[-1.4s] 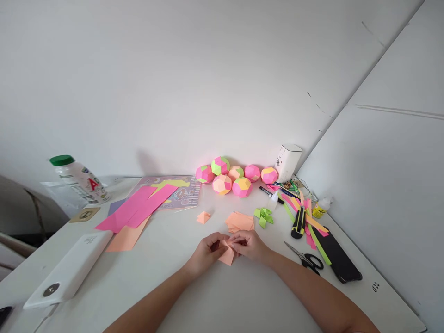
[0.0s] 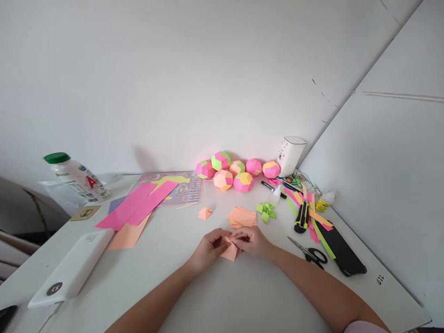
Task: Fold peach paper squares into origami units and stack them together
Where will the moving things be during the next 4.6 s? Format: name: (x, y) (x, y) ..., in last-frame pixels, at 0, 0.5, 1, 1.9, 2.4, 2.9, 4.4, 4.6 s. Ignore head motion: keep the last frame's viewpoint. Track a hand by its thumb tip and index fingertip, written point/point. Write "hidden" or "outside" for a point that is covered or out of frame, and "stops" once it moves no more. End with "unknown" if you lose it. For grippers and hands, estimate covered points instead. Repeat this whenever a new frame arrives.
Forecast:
left hand: (229, 242)/(234, 238) (231, 240)/(234, 236) (230, 239)/(234, 236) (232, 241)/(239, 240) (232, 241)/(238, 242) (232, 242)/(237, 243) (232, 242)/(231, 251) (232, 244)/(229, 252)
right hand: (235, 241)/(231, 239) (234, 241)/(231, 238) (234, 246)/(230, 239) (234, 242)/(233, 239) (235, 241)/(235, 243) (234, 242)/(235, 244) (234, 245)/(236, 250) (234, 247)/(238, 251)

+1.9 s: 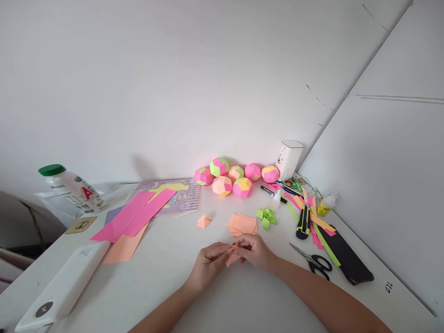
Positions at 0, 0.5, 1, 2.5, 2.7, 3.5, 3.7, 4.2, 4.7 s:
peach origami paper: (232, 254) (233, 256) (232, 257) (232, 259) (232, 260) (234, 263) (234, 263) (232, 245) (232, 250)
left hand: (231, 251)/(238, 249) (231, 251)/(238, 251) (231, 252)/(237, 253) (231, 252)/(230, 261) (231, 253)/(229, 262) (232, 251)/(230, 255) (232, 250)/(228, 260) (227, 242)/(221, 254) (230, 249)/(227, 244)
right hand: (234, 251)/(232, 247) (234, 250)/(234, 252) (234, 252)/(234, 253) (233, 254)/(236, 259) (234, 256)/(238, 261) (235, 255)/(239, 259) (234, 253)/(238, 256) (236, 248)/(239, 249) (236, 248)/(235, 247)

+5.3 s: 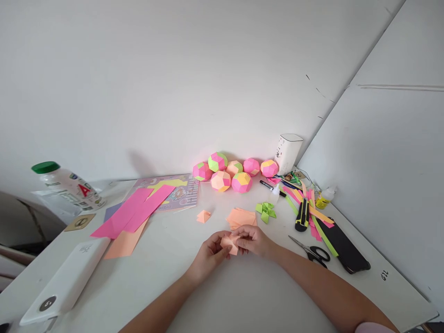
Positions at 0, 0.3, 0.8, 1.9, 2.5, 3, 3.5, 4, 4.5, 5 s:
left hand: (232, 244)/(232, 236) (232, 244)/(234, 237) (232, 245)/(234, 238) (233, 244)/(233, 239) (232, 242)/(231, 238) (233, 240)/(231, 238) (233, 241)/(229, 246) (233, 246)/(230, 251) (233, 245)/(228, 251) (230, 242)/(218, 258)
right hand: (236, 241)/(233, 238) (235, 242)/(232, 240) (235, 242)/(233, 240) (235, 243)/(231, 241) (236, 243)/(229, 241) (234, 244)/(228, 245) (235, 242)/(229, 245) (234, 245)/(232, 249) (235, 245)/(236, 248) (236, 243)/(239, 244)

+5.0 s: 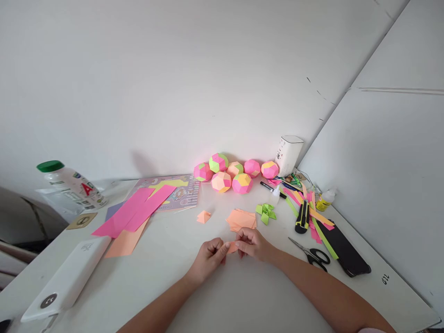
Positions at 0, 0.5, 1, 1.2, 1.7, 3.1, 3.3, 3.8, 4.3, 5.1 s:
left hand: (230, 243)/(218, 259) (229, 240)/(218, 247) (227, 237)/(227, 249) (227, 238)/(226, 251) (229, 241)/(227, 254) (229, 240)/(229, 252) (230, 240)/(234, 249) (232, 242)/(241, 247) (234, 248)/(238, 250) (233, 244)/(229, 253)
right hand: (236, 244)/(238, 245) (236, 242)/(237, 243) (235, 248)/(235, 252) (234, 250)/(233, 251) (239, 245)/(240, 249) (235, 250)/(230, 255) (237, 249)/(231, 253) (233, 243)/(234, 246) (233, 244)/(236, 245) (234, 251)/(238, 252)

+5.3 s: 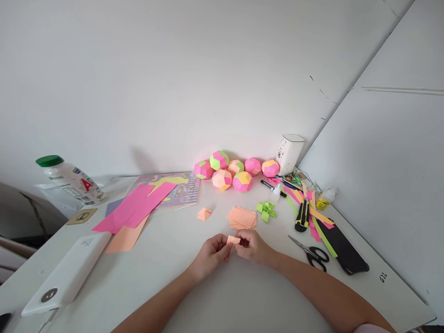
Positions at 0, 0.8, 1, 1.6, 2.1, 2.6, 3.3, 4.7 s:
left hand: (234, 243)/(229, 252) (232, 239)/(224, 250) (230, 238)/(224, 247) (229, 234)/(230, 243) (228, 234)/(231, 246) (231, 237)/(237, 235) (231, 240)/(237, 236) (233, 246)/(235, 232)

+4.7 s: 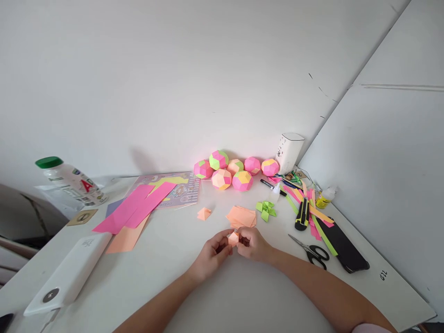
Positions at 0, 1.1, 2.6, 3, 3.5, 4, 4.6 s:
left hand: (233, 245)/(235, 231) (233, 240)/(235, 242) (230, 238)/(230, 247) (231, 239)/(229, 252) stops
right hand: (240, 247)/(243, 246) (235, 241)/(237, 246) (233, 245)/(231, 246) (235, 242)/(232, 246) (235, 241)/(232, 246) (234, 240)/(235, 241) (233, 243)/(234, 242)

